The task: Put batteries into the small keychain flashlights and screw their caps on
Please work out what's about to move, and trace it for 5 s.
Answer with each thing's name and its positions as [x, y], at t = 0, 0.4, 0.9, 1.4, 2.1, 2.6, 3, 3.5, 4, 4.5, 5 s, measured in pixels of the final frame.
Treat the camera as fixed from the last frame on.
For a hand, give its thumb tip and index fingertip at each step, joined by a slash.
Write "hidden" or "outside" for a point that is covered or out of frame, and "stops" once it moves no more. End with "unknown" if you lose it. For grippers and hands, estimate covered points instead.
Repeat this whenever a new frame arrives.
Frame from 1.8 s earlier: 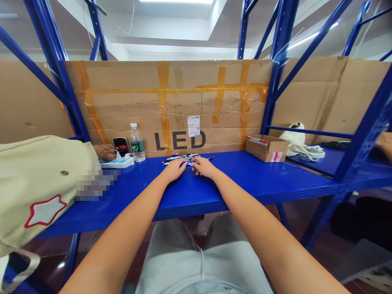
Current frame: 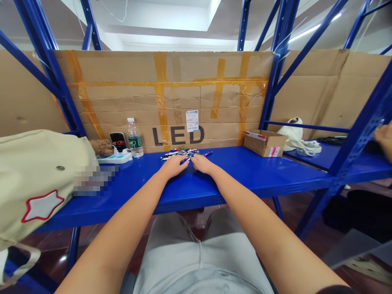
left hand: [188, 161]/[191, 162] [189, 162]/[191, 160] [187, 162]/[189, 159] [189, 160]/[191, 160] [187, 155]/[187, 165] [186, 168]/[188, 166] [180, 167]/[188, 167] [176, 166]/[182, 165] [175, 166]/[178, 164] [189, 161]/[189, 162] [188, 156]/[189, 154]
right hand: [192, 158]/[194, 164] [200, 153]/[199, 158] [194, 152]/[195, 161] [190, 156]/[190, 163] [190, 153]/[191, 160] [189, 162]/[190, 167] [193, 160]/[194, 164] [201, 162]/[202, 162] [194, 162]/[195, 161] [196, 162]/[196, 162] [194, 158]/[196, 155]

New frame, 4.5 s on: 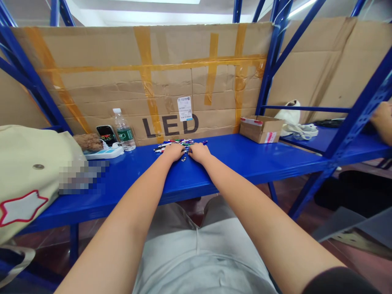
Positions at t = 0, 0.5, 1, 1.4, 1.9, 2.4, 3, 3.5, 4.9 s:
left hand: [183, 152]/[183, 153] [180, 147]/[182, 145] [181, 148]/[183, 146] [181, 149]/[183, 148] stops

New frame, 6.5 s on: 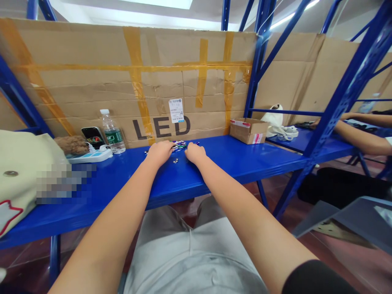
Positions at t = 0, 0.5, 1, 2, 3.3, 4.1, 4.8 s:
left hand: [172, 148]/[175, 147] [176, 149]/[179, 145] [177, 148]/[180, 147] [176, 153]/[178, 153] [162, 154]/[166, 152] [172, 152]/[171, 153] [172, 144]/[175, 142]
right hand: [188, 150]/[189, 148] [183, 142]/[182, 147] [181, 141]/[177, 149] [177, 149]/[177, 152] [183, 151]/[186, 152] [184, 148]/[185, 148] [175, 148]/[174, 146]

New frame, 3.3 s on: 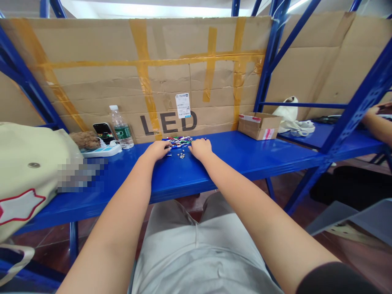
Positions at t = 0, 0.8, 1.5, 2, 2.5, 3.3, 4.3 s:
left hand: [169, 149]/[172, 148] [179, 148]/[178, 148] [179, 139]/[182, 137] [179, 138]/[183, 135] [184, 140]/[184, 141] [184, 137]/[183, 141] [184, 141]/[187, 144]
right hand: [189, 146]/[193, 147] [191, 143]/[192, 143] [182, 144]/[181, 141] [185, 139]/[184, 142] [184, 141]/[188, 143] [183, 141]/[180, 142] [185, 140]/[186, 144]

